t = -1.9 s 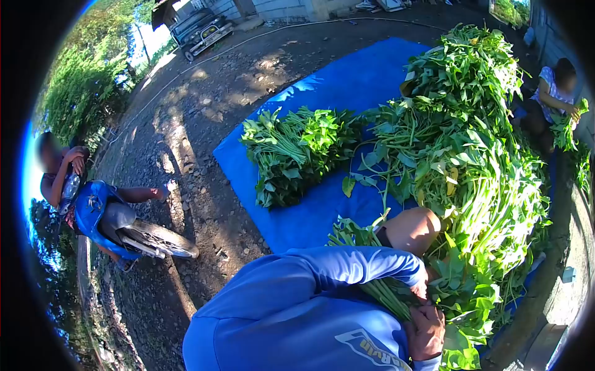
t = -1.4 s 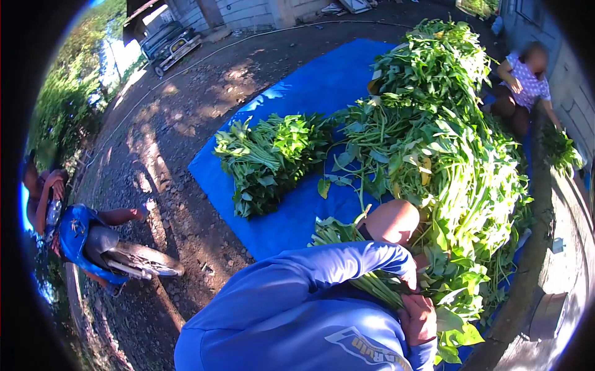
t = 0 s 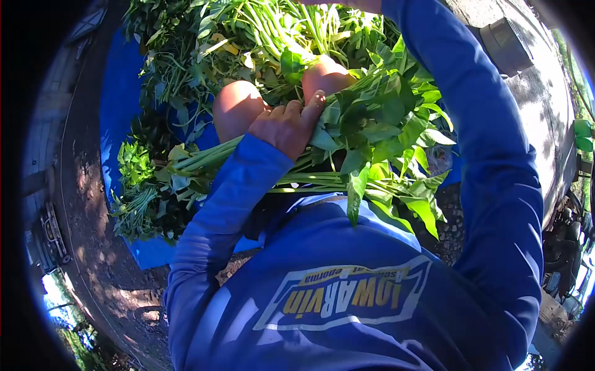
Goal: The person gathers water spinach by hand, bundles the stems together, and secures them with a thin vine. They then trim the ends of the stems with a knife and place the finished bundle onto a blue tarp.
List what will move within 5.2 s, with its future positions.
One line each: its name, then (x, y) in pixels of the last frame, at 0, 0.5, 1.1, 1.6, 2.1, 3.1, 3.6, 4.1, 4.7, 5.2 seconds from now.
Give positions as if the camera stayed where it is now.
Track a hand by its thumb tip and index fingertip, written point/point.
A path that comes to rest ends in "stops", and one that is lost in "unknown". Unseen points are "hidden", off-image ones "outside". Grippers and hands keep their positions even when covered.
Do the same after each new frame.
bundle of water spinach: hidden (300, 141) (308, 142) (321, 138) (333, 134) (352, 149) (308, 128) (291, 131) hidden (274, 147)

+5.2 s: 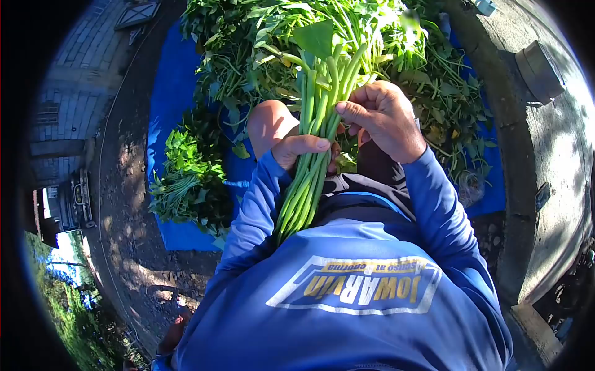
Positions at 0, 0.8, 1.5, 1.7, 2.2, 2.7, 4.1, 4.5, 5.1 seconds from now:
bundle of water spinach: (313, 148) (306, 137) (307, 131) (307, 134) (303, 129) (349, 131) (325, 138) (402, 138) (402, 129)
curved sickle knife: hidden (447, 149) (447, 149) (447, 149) (447, 149) (447, 149) (478, 138) (486, 123) (451, 128)
left hand: (323, 143)/(339, 131) (317, 144)/(334, 126) (316, 139)/(331, 124) (316, 137)/(328, 123) (320, 140)/(326, 124) (374, 155)/(357, 105) (338, 151)/(345, 125) (424, 149)/(427, 138) (426, 141)/(426, 127)
right hand: (339, 107)/(344, 112) (323, 96)/(323, 80) (328, 77)/(338, 81) (333, 80)/(342, 83) (335, 89)/(348, 66) (348, 88)/(359, 73) (473, 168)/(465, 166) (496, 189)/(489, 173) (475, 177)/(472, 166)

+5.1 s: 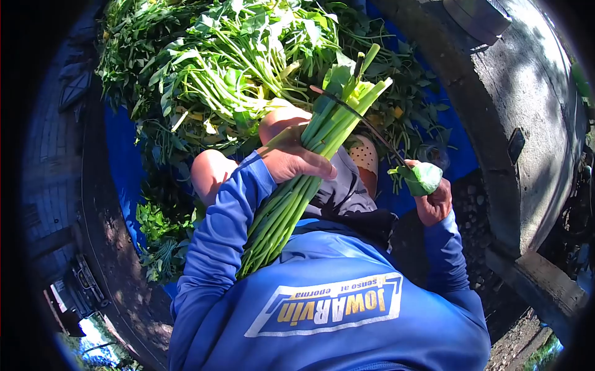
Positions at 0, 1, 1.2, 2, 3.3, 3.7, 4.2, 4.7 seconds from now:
bundle of water spinach: (302, 172) (262, 168) (251, 170) (194, 223) (166, 241) (158, 275) (156, 284) (104, 275)
curved sickle knife: (374, 130) (399, 131) (396, 133) (369, 155) stops
single water spinach stalk: hidden hidden hidden hidden hidden (233, 92) (161, 10) (88, 129)
left hand: (332, 175)/(332, 154) (281, 164)/(297, 134) (269, 157)/(285, 136) (220, 211)/(217, 176) (178, 245)/(171, 228) (149, 264)/(137, 257) (151, 274)/(139, 266) (108, 272)/(87, 242)
right hand: (414, 182)/(407, 170) (396, 155)/(403, 147) (384, 137)/(389, 119) (136, 160)/(141, 111) (192, 88)/(197, 71) (225, 97)/(235, 92) (161, 11)/(169, 13) (84, 111)/(94, 111)

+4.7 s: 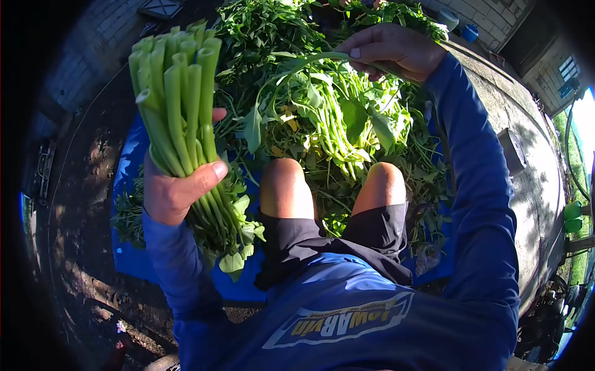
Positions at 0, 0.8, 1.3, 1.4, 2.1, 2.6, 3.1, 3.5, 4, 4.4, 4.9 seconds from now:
bundle of water spinach: (195, 167) (260, 145) (264, 144) (268, 150) (294, 161) (279, 168) (294, 172) (290, 170) (220, 169) (246, 172) (229, 175)
single water spinach stalk: (321, 58) (322, 99) (324, 105) (329, 122) (348, 132) (329, 129) (344, 135) (325, 101) (411, 160) (270, 154) (252, 168)
left hand: (216, 169)/(210, 117) (282, 144)/(289, 92) (284, 148)/(292, 99) (292, 160)/(302, 114) (316, 164)/(317, 128) (305, 162)/(300, 131) (318, 165)/(313, 132) (311, 148)/(308, 110) (221, 115)/(221, 94) (245, 103)/(255, 83) (229, 120)/(228, 87)
right hand: (354, 53)/(337, 56) (386, 103)/(379, 91) (391, 118)/(380, 112) (392, 131)/(386, 124) (388, 131)/(377, 109) (440, 115)/(443, 103) (390, 131)/(392, 123) (322, 111)/(310, 107) (413, 137)/(393, 112) (263, 111)/(259, 100) (268, 81)/(273, 85)

